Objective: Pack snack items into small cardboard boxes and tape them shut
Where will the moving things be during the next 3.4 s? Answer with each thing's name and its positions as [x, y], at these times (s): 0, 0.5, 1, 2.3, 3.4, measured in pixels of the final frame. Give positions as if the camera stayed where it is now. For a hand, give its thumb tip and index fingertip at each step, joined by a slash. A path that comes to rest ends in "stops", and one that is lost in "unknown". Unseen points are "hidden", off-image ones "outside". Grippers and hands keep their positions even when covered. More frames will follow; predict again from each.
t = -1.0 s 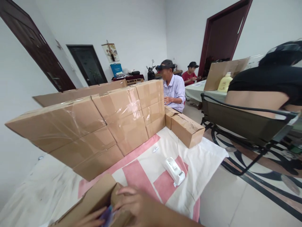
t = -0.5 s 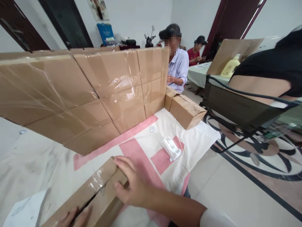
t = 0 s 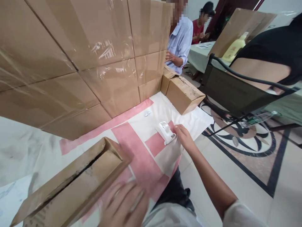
small cardboard box: [73, 186] [73, 186] [73, 186] [88, 175] [87, 175]
strip of clear tape: hidden hidden [176, 139] [79, 180] [96, 163]
right hand: [175, 126]/[172, 131] [169, 129]/[175, 134] [174, 144]/[183, 147] [100, 163]/[87, 148] [114, 156]/[98, 145]

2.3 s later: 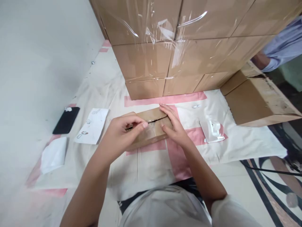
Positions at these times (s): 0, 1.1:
left hand: [147, 123]/[147, 129] [163, 118]/[161, 109]
right hand: [162, 124]/[160, 108] [169, 126]/[164, 110]

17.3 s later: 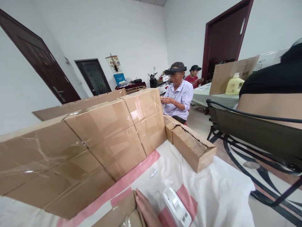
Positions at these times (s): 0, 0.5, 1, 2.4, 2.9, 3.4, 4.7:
small cardboard box: [122, 216] outside outside hidden [193, 202] stops
white printed paper sheet: hidden hidden outside hidden hidden [174, 183] [184, 182]

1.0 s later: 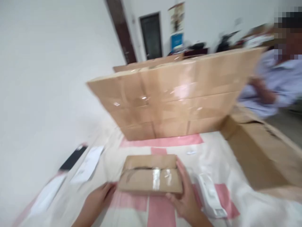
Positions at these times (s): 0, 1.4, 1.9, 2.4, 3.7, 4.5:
small cardboard box: [151, 175] hidden outside stops
white printed paper sheet: [88, 164] hidden hidden [250, 190] [273, 201] [252, 193]

